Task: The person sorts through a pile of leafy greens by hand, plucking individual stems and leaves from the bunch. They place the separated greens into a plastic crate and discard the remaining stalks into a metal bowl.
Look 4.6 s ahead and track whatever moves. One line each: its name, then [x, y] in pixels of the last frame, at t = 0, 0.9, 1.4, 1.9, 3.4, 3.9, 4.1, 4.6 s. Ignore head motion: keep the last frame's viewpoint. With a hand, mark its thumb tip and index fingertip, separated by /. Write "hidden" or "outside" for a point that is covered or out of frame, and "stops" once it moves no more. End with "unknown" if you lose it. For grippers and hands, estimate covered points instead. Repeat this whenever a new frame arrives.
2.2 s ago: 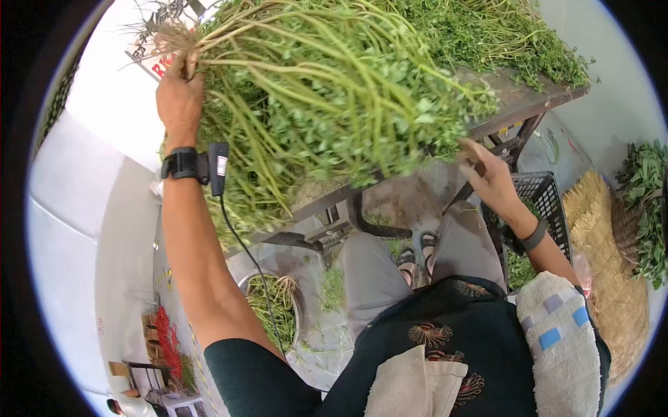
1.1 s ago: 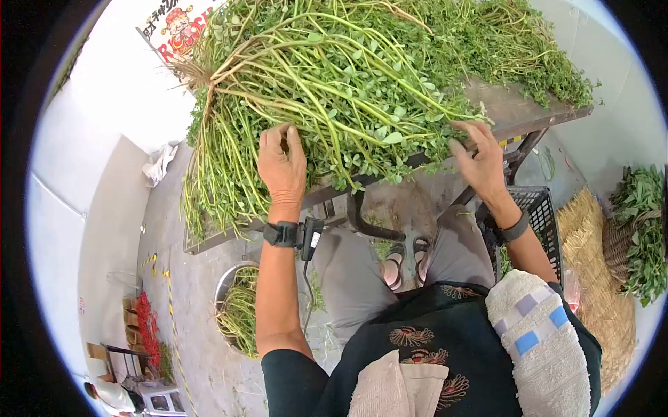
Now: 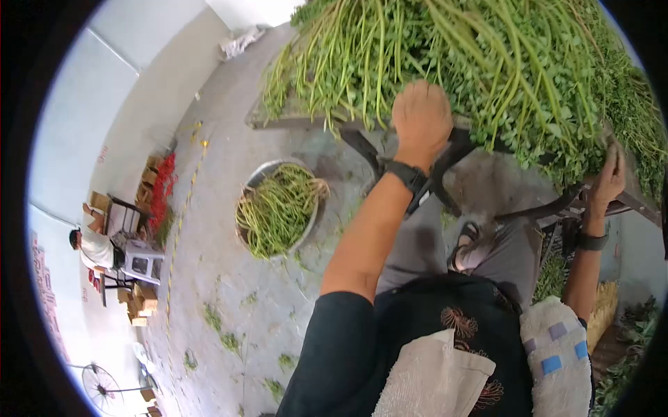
large rooted bunch of leafy greens: [511, 68] [511, 68] [511, 68] [511, 68] [526, 54] [528, 59] stops
left hand: [442, 95]/[438, 98] [440, 107]/[436, 101] [446, 94]/[437, 95] [445, 94]/[436, 97] [509, 86]/[510, 97] [500, 87]/[499, 92] [501, 85]/[500, 90] [515, 89]/[508, 92]
right hand: [610, 148]/[611, 137] [616, 151]/[618, 138] [613, 136]/[607, 141] [613, 141]/[612, 151] [518, 133]/[519, 145] [505, 151]/[511, 162] [517, 199]/[509, 194] [563, 183]/[555, 172]

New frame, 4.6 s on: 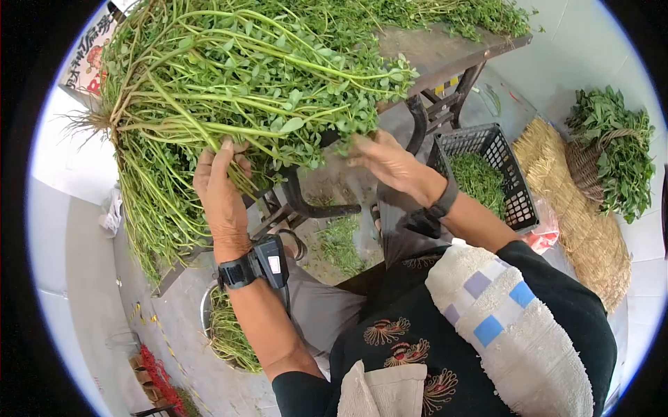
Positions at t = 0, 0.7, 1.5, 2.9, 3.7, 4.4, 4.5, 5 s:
single leafy stem: hidden [382, 170] [352, 183] [354, 176] [345, 168] hidden hidden hidden
small cluster of leafy tips: hidden hidden hidden [379, 208] [390, 213] [465, 149] hidden hidden
left hand: [225, 141]/[233, 141] [229, 132]/[213, 143] [336, 153]/[343, 170] [348, 162]/[353, 175] [337, 155]/[347, 166] [325, 203]/[312, 197] [260, 157]/[260, 155] [201, 136]/[184, 136]
right hand: [359, 137]/[351, 132] [417, 142]/[431, 173] [425, 139]/[407, 145] [363, 185]/[361, 187] [371, 184]/[360, 188] [457, 148]/[459, 133] [447, 138]/[446, 127] [282, 158]/[270, 138]

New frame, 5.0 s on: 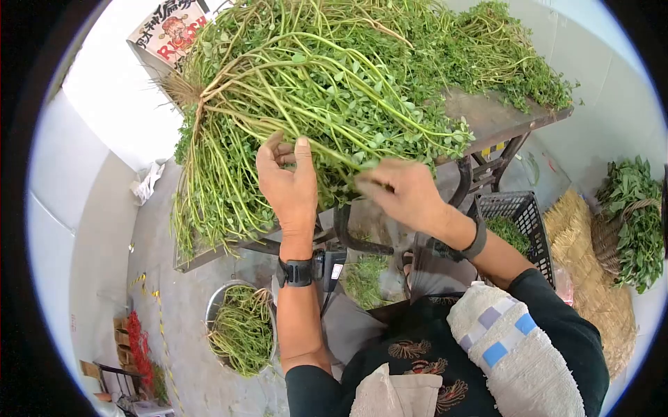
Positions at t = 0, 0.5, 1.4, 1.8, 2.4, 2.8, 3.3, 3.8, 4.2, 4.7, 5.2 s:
large rooted bunch of leafy greens: [318, 106] [312, 102] [324, 114] [328, 125] [322, 134] [315, 141] [320, 135] [316, 139] [316, 140] stops
handful of leafy sprigs: hidden hidden hidden hidden hidden hidden hidden hidden [377, 186] [345, 211] [371, 215]
left hand: [304, 142]/[283, 137] [302, 142]/[298, 141] [314, 152]/[298, 159] [311, 162]/[295, 163] [308, 161]/[283, 165] [282, 176]/[278, 178] [285, 174]/[279, 172] [284, 171]/[288, 168] stops
right hand: [366, 180]/[361, 163] [316, 128]/[315, 123] [342, 214]/[335, 201] [353, 206]/[339, 202] [333, 205]/[330, 197] [375, 196]/[370, 199] [334, 202]/[338, 196] [336, 172]/[337, 179] [360, 192]/[357, 193] [337, 219]/[340, 209] [351, 199]/[350, 212]

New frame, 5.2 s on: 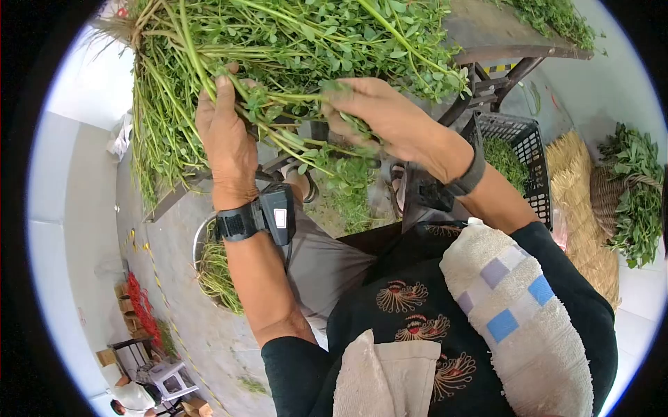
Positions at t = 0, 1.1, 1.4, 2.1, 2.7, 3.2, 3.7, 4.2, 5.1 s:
large rooted bunch of leafy greens: [282, 40] [282, 46] [306, 90] [274, 97] [287, 18] outside outside [263, 14] [246, 28]
handful of leafy sprigs: [353, 122] [342, 166] [345, 171] [333, 132] [500, 127] hidden hidden hidden hidden
left hand: [222, 77]/[236, 68] [226, 75]/[240, 68] [235, 77]/[241, 67] [246, 95]/[232, 81] [239, 86]/[187, 83] [264, 88]/[259, 83] [223, 37]/[208, 53] [207, 68]/[219, 60] [196, 81]/[212, 71]
right hand: [323, 100]/[322, 120] [316, 148]/[310, 151] [320, 147]/[300, 142] [323, 108]/[315, 111] [494, 129]/[499, 107] [370, 80]/[359, 66] [328, 16]/outside [339, 13]/outside [220, 55]/[226, 61]

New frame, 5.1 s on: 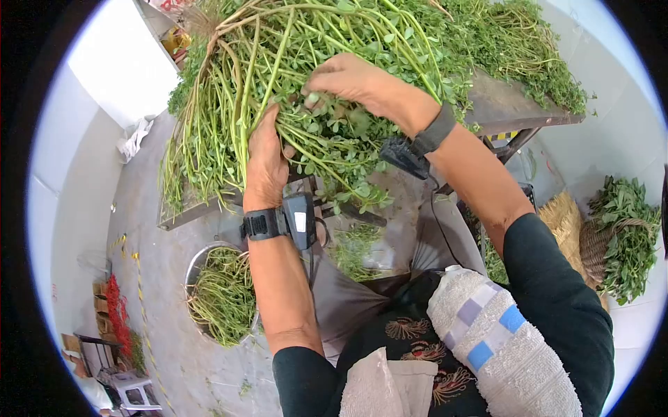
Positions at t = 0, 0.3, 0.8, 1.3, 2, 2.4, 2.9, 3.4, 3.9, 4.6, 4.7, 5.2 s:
large rooted bunch of leafy greens: [324, 73] [322, 73] [323, 71] [332, 80] stops
left hand: [274, 105]/[287, 101] [277, 105]/[290, 101] [265, 103]/[287, 100] [283, 99]/[292, 105] [280, 102]/[302, 102] [293, 106]/[305, 108] [298, 103]/[312, 104] [295, 101]/[312, 106] [302, 105]/[302, 127] [301, 104]/[314, 109] stops
right hand: [307, 90]/[306, 97] [317, 96]/[307, 94] [299, 107]/[299, 99] [298, 137]/[307, 128] [334, 113]/[326, 121] [320, 129]/[322, 129] [323, 117]/[323, 124] [335, 120]/[329, 126] [320, 138]/[323, 125] [341, 120]/[343, 139] [326, 135]/[324, 139] [325, 153]/[317, 134]

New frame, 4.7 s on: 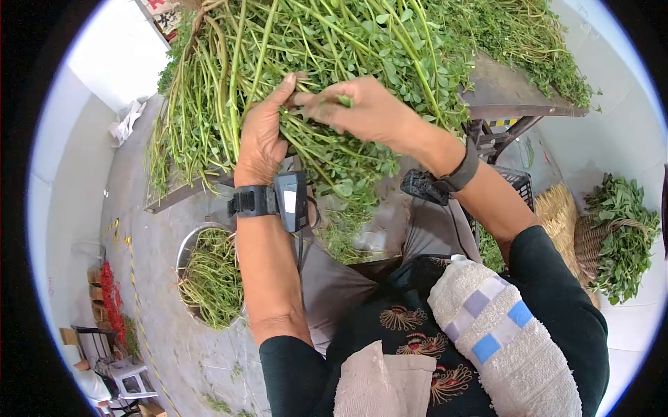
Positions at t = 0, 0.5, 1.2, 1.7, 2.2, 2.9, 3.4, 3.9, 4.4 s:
left hand: [290, 76]/[305, 80] [291, 74]/[304, 79] [282, 73]/[301, 83] [284, 74]/[299, 80] [293, 72]/[305, 82] [282, 75]/[305, 75] [271, 78]/[298, 77] [278, 78]/[301, 84] [275, 79]/[291, 86]
right hand: [313, 110]/[311, 114] [312, 129]/[305, 109] [318, 116]/[331, 121] [308, 143]/[327, 144] [357, 221]/[366, 209] [422, 142]/[412, 128] [323, 109]/[309, 115] [316, 103]/[311, 109] [334, 114]/[331, 112]

